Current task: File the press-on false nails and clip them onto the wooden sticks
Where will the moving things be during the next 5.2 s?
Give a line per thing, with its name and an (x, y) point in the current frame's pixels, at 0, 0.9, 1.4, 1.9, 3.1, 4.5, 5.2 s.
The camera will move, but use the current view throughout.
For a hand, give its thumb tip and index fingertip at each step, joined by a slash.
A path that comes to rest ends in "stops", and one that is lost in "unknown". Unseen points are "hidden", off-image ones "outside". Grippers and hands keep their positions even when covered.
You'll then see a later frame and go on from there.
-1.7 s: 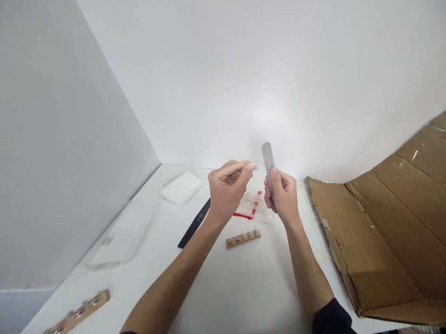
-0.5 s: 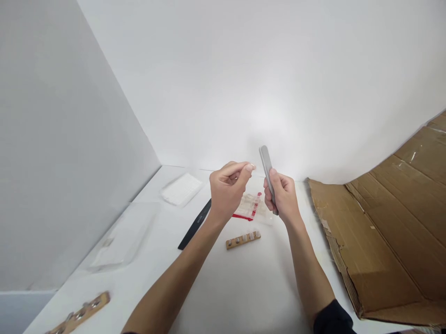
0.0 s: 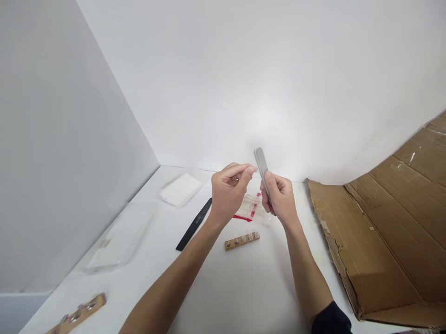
grey nail buffer files: (265, 179) (279, 175) (284, 176) (278, 178) (265, 182) (273, 181) (271, 183)
pale pink false nail: (254, 169) (263, 179) (266, 183) (260, 175) (256, 174) (266, 182) (264, 180)
left hand: (255, 168)/(257, 174) (265, 174)/(263, 186) (267, 176)/(267, 189) (264, 173)/(259, 180) (257, 174)/(259, 182) (267, 181)/(268, 190) (266, 179)/(268, 188)
right hand: (266, 172)/(266, 193) (263, 186)/(261, 176) (261, 189)/(267, 179) (283, 171)/(268, 181) (267, 177)/(267, 205) (276, 175)/(276, 206) (276, 176)/(275, 206)

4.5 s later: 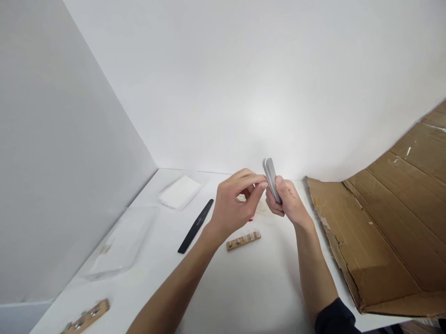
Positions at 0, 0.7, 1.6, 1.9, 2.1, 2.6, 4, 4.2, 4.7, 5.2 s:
grey nail buffer files: (272, 181) (271, 183) (273, 182) (272, 183) (273, 185) (274, 184) (269, 179) (278, 179) (272, 181) (283, 176)
right hand: (276, 175)/(277, 205) (276, 176)/(275, 205) (276, 177)/(278, 206) (275, 177)/(276, 207) (273, 180)/(277, 208) (277, 177)/(277, 207) (274, 172)/(277, 202) (281, 172)/(280, 203) (277, 175)/(280, 207) (286, 169)/(284, 202)

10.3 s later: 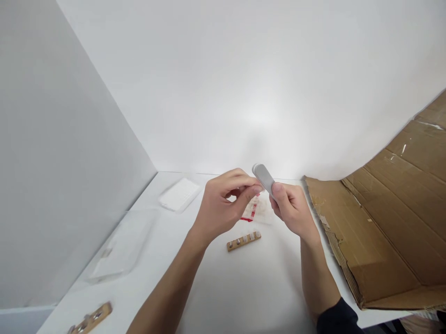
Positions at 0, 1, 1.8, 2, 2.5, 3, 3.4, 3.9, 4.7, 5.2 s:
grey nail buffer files: (266, 182) (269, 183) (272, 182) (269, 184) (272, 187) (282, 175) (278, 184) (271, 175) (267, 185) (279, 173)
right hand: (273, 181)/(281, 210) (273, 179)/(280, 211) (278, 180)/(281, 212) (273, 181)/(280, 212) (276, 183)/(284, 215) (285, 171)/(285, 206) (280, 177)/(282, 210) (276, 173)/(280, 205) (269, 180)/(279, 211) (285, 167)/(285, 199)

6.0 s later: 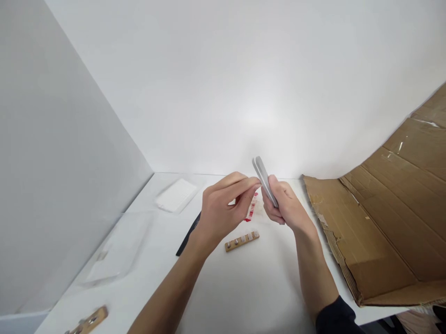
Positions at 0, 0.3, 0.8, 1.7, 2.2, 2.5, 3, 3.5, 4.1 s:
grey nail buffer files: (266, 182) (265, 178) (266, 179) (267, 181) (265, 179) (268, 177) (268, 177) (270, 178) (284, 181)
left hand: (255, 183)/(262, 191) (256, 183)/(263, 190) (254, 182)/(262, 189) (255, 182)/(261, 189) (256, 181)/(259, 186) (255, 178)/(258, 186) (256, 178)/(257, 186) (257, 178)/(256, 187) (265, 189)/(258, 196)
right hand: (269, 172)/(275, 205) (270, 172)/(277, 205) (270, 172)/(276, 204) (269, 173)/(276, 204) (269, 174)/(277, 207) (273, 174)/(279, 206) (272, 173)/(277, 206) (272, 174)/(278, 207) (260, 204)/(259, 176)

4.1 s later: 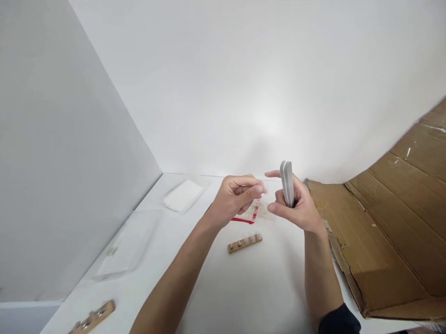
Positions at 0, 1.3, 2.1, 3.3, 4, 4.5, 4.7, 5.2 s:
grey nail buffer files: (288, 184) (274, 184) (291, 182) (290, 183) (286, 181) (284, 194) (285, 220) (290, 225)
pale pink false nail: (265, 189) (263, 185) (263, 183) (272, 189) (271, 189) (252, 215) hidden hidden
left hand: (269, 191)/(263, 198) (268, 185)/(264, 190) (263, 186)/(264, 185) (270, 192)/(276, 182) (268, 191)/(272, 183) (251, 220)/(249, 214) (241, 239)/(238, 235) (242, 244)/(239, 243)
right hand: (264, 206)/(264, 178) (265, 187)/(261, 177) (281, 173)/(265, 181) (272, 193)/(265, 187) (270, 188)/(267, 189) (270, 191)/(266, 192) (274, 214)/(271, 217) (279, 219)/(276, 222)

